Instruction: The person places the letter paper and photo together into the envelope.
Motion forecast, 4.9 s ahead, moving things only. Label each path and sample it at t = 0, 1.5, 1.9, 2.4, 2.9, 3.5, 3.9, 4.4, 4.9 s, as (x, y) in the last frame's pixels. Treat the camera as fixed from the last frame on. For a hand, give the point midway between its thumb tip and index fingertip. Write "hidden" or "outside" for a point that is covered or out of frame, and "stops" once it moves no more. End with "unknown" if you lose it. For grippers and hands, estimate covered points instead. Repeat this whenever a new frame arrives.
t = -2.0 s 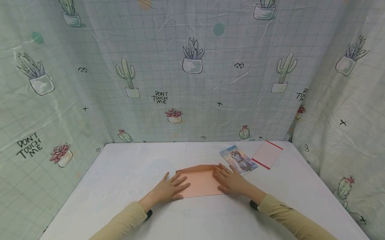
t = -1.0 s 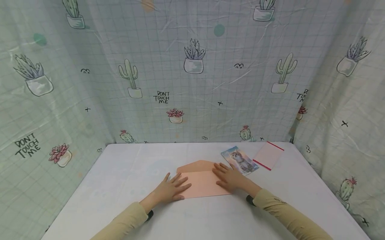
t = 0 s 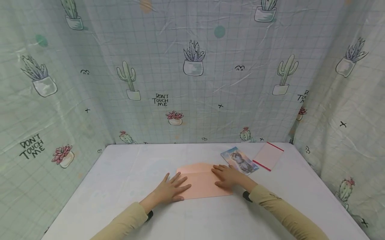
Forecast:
right hand: (212, 177) (213, 179) (214, 179) (221, 174) (232, 171) (244, 165) (247, 166) (244, 166) (243, 166)

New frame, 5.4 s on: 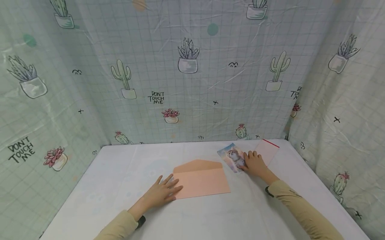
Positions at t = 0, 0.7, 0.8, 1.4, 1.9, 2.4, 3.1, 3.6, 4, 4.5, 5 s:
cat photo: (235, 157) (235, 156) (236, 157) (236, 156) (234, 158) (234, 155) (231, 158) (227, 157) (223, 157) (220, 157) (217, 159)
right hand: (242, 162) (247, 157) (248, 157) (248, 155) (247, 152) (251, 151) (246, 150) (241, 145) (235, 144) (232, 143) (227, 145)

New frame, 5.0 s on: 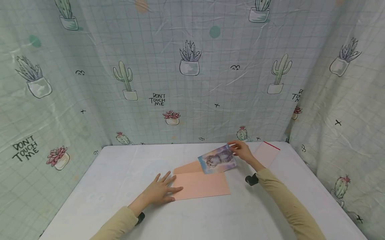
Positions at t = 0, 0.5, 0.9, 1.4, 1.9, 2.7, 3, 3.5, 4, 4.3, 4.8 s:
cat photo: (217, 160) (214, 162) (209, 163) (204, 165) (200, 167) (200, 170) (200, 171) stops
right hand: (228, 146) (224, 148) (218, 150) (214, 152) (211, 154) (211, 160) (212, 162) (211, 164) (210, 167) stops

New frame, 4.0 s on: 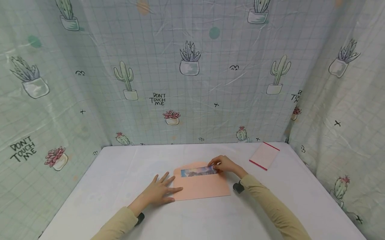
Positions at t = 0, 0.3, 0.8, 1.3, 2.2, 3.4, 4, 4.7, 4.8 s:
cat photo: (199, 173) (199, 173) (199, 173) (199, 174) (199, 173) (192, 174) stops
right hand: (210, 167) (209, 169) (209, 169) (210, 169) (209, 170) (196, 175) (195, 177) (195, 180) (195, 180)

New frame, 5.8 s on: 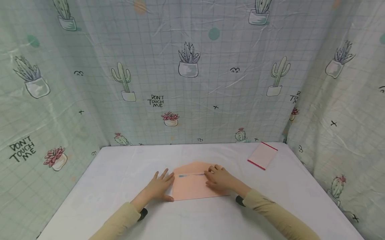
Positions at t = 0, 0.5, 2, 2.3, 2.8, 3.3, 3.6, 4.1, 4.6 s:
pink letter paper with red edges: (262, 155) (262, 155) (262, 155) (263, 156) (263, 156) (267, 156) (269, 157) (272, 158) (265, 156)
left hand: (173, 189) (175, 194) (175, 208) stops
right hand: (204, 179) (216, 174) (261, 155) (258, 155) (254, 157) (254, 158) (255, 159) (261, 155) (264, 149)

